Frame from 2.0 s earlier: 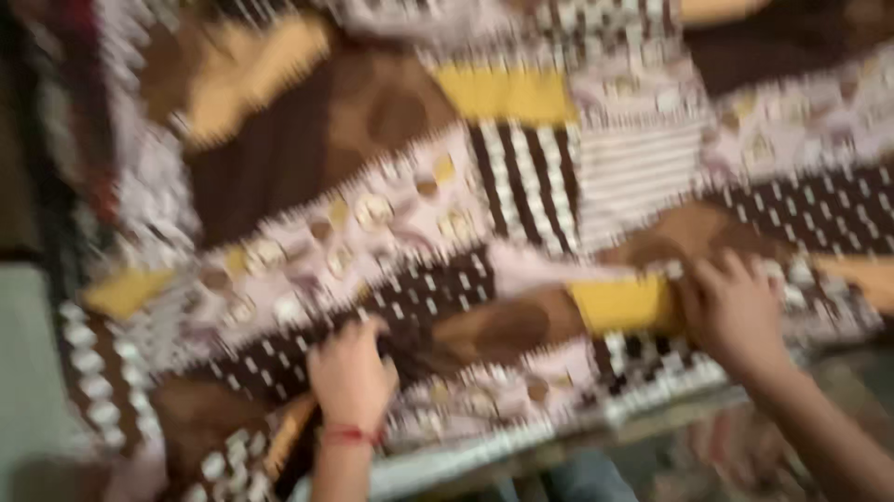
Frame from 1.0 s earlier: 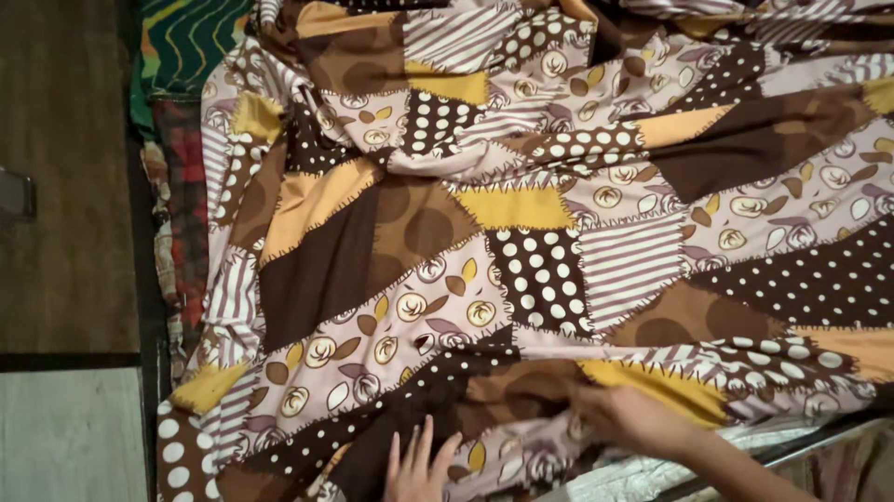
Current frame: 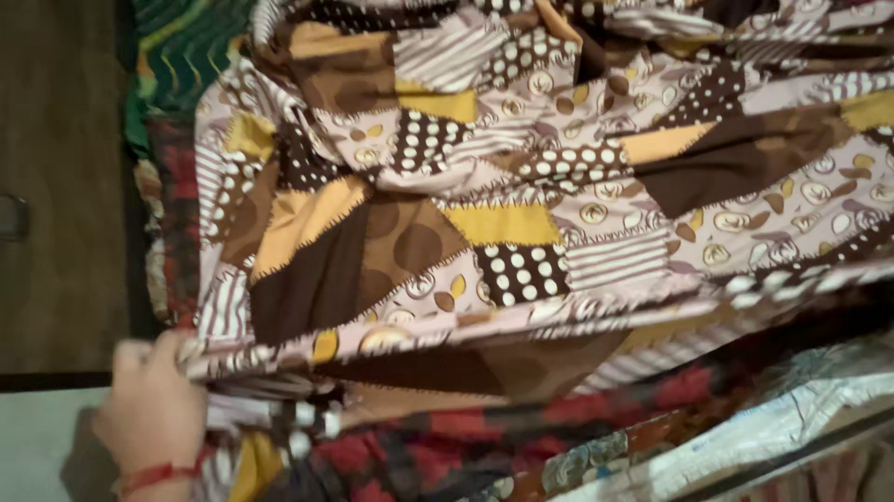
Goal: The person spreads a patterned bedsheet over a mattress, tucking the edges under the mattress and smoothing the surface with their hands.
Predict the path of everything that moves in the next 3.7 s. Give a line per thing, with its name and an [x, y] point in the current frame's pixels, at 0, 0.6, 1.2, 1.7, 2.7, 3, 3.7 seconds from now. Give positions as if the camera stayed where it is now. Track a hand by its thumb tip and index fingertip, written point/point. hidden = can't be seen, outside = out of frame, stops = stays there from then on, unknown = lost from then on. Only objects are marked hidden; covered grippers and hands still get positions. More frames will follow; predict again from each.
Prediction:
brown and pink patchwork bedsheet: [517, 195] [464, 175] [486, 271] [488, 281] [400, 355] [365, 386] [309, 474]
left hand: [181, 377]/[192, 347] [216, 282]/[222, 249] [269, 477]/[277, 447] outside outside outside outside
right hand: [834, 370]/[824, 361] [820, 357]/[807, 350] [797, 320]/[801, 307] [680, 380]/[643, 352] outside outside outside

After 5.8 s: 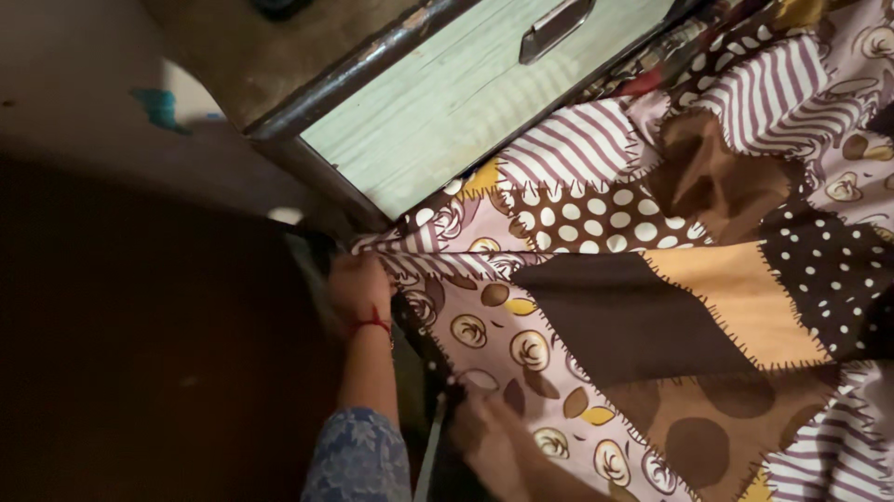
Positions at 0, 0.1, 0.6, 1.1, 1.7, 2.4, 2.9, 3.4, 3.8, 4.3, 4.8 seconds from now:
brown and pink patchwork bedsheet: [670, 279] [672, 279] [665, 278] [650, 282] [638, 294] [624, 294] [626, 288] [677, 287] [690, 291] [683, 296] [648, 305]
left hand: [369, 250]/[371, 262] [376, 255]/[375, 269] [415, 244]/[386, 242] [478, 205]/[430, 198] [374, 261]/[356, 252] [379, 252]/[331, 251] [450, 249]/[409, 254] [523, 203]/[500, 184] [494, 205]/[488, 200] [476, 194]/[461, 199] [391, 225]/[409, 219]
right hand: [457, 435]/[444, 426] [454, 451]/[447, 444] [479, 419]/[477, 401] [510, 382]/[498, 351] [504, 452]/[484, 416] [459, 431]/[448, 414] [468, 420]/[472, 390] [533, 366]/[552, 321] [538, 352]/[556, 311] [536, 368]/[539, 341] [473, 401]/[489, 334]

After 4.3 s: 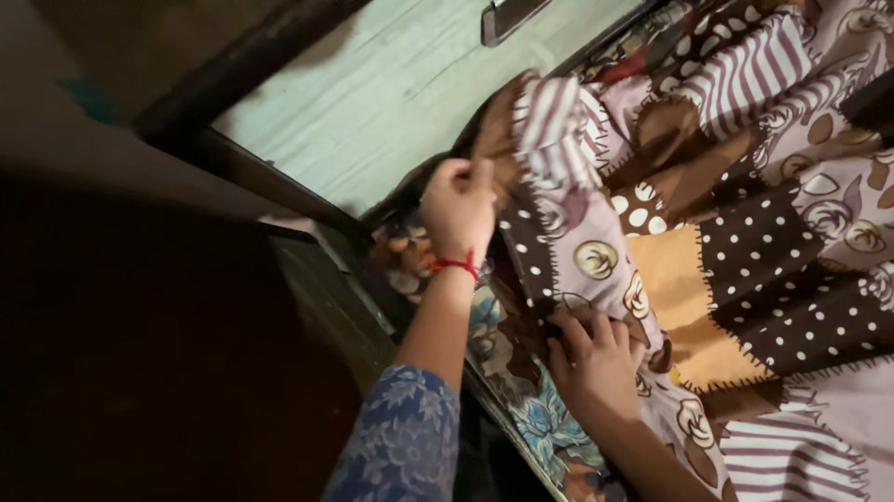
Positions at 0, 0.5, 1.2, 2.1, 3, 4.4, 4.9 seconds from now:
brown and pink patchwork bedsheet: [712, 265] [673, 276] [654, 281] [674, 273] [726, 285] [776, 363] [799, 378]
left hand: [489, 161]/[473, 168] [400, 197]/[419, 191] [437, 208]/[426, 197] [442, 228]/[405, 219] [566, 312]/[512, 237] [636, 474]/[666, 468] [615, 467]/[678, 449]
right hand: [554, 342]/[556, 314] [489, 376]/[506, 308] [475, 379]/[466, 320] [500, 371]/[489, 340] [525, 362]/[573, 288] outside/[687, 495] outside/[752, 490]

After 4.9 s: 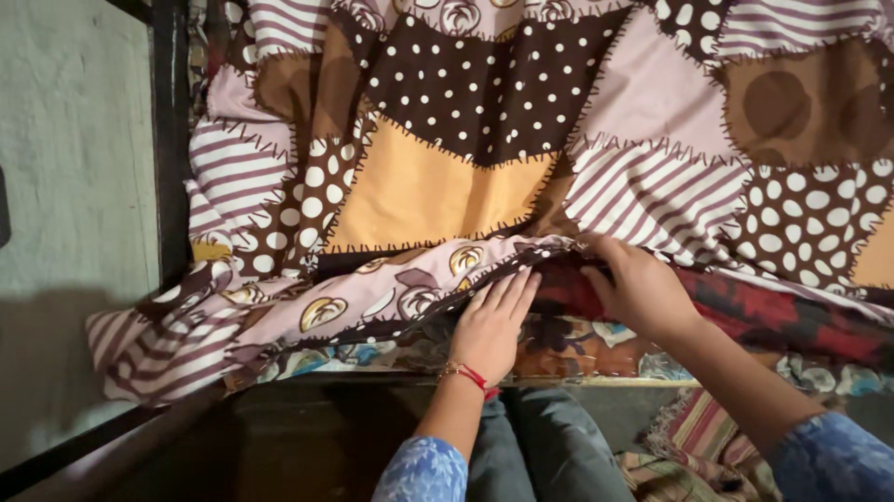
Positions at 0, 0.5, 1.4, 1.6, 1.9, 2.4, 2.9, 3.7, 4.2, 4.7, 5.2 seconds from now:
brown and pink patchwork bedsheet: [531, 153] [517, 165] [512, 178] [511, 182] [514, 183] [511, 179] [516, 169] [528, 204] [513, 213] [513, 231] [499, 205]
red and black floral mattress pad: [754, 314] [791, 329] [806, 352] [824, 357] [810, 329] [812, 318] [822, 346] hidden hidden hidden hidden
left hand: [521, 326]/[532, 274] [497, 325]/[509, 312] [509, 323]/[509, 297] [522, 325]/[518, 290] [534, 315]/[533, 308] [483, 330]/[479, 340] [388, 248]/[404, 249] [364, 354]/[356, 344] [227, 373]/[221, 363] [413, 315]/[347, 290] [511, 329]/[487, 274]
right hand: [590, 274]/[585, 246] [618, 334]/[607, 312] [616, 350]/[624, 345] [595, 367]/[612, 349] [581, 326]/[608, 327] [585, 300]/[619, 308] [601, 276]/[578, 288] [588, 336]/[593, 329] [581, 365]/[592, 369] [546, 338]/[560, 308] [561, 353]/[573, 297]

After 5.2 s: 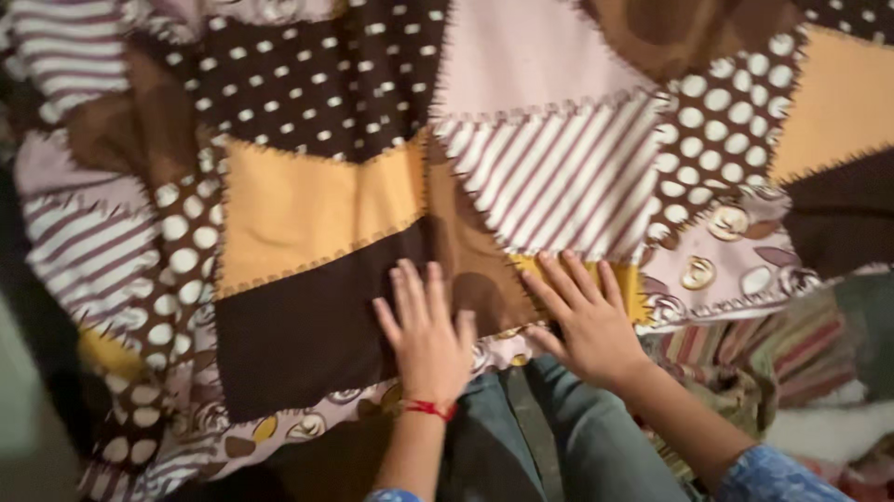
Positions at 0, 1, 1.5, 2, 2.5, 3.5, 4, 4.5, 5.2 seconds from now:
brown and pink patchwork bedsheet: [433, 188] [657, 105] [720, 73] [753, 46] [768, 44] [736, 54] outside outside outside
left hand: [474, 316]/[436, 265] [675, 381]/[695, 305] [702, 366]/[742, 323] [703, 374]/[748, 330] [697, 371]/[755, 328] [669, 342]/[725, 287] [705, 233]/[753, 170] [813, 231]/[848, 201] [857, 239]/[850, 231]
right hand: [529, 331]/[531, 271] [773, 351]/[818, 366] [721, 357]/[707, 351] [724, 366]/[702, 357] [730, 349]/[709, 330] [700, 337]/[687, 337] [825, 253]/[807, 235] [732, 257]/[746, 214] [757, 253]/[796, 219]

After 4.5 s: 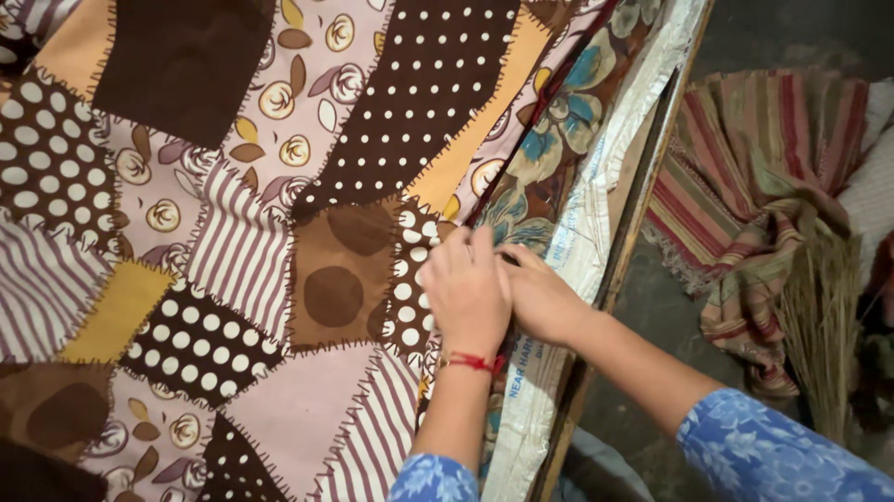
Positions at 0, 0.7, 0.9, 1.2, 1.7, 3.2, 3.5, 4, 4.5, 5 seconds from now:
brown and pink patchwork bedsheet: [279, 244] [281, 242] [282, 244] [283, 244] [282, 253] [316, 298] [325, 297] [346, 282] [377, 272] [378, 264]
red and black floral mattress pad: [559, 84] [570, 70] [575, 69] [580, 72] [574, 78] hidden [598, 94] [651, 100] hidden hidden
left hand: [497, 265]/[479, 239] [511, 251]/[509, 242] [535, 263]/[524, 245] [539, 255]/[508, 222] [504, 220]/[514, 234] [539, 271]/[519, 204] [550, 276]/[545, 223] [606, 285]/[587, 249] [582, 307]/[581, 296] [621, 397]/[593, 297]
right hand: [506, 302]/[475, 277] [516, 276]/[502, 236] [522, 271]/[514, 247] [525, 235]/[513, 218] [509, 333]/[518, 322] [546, 295]/[543, 303] [554, 310]/[567, 305] [580, 314]/[555, 314] [640, 247]/[604, 251] [647, 229]/[713, 215]

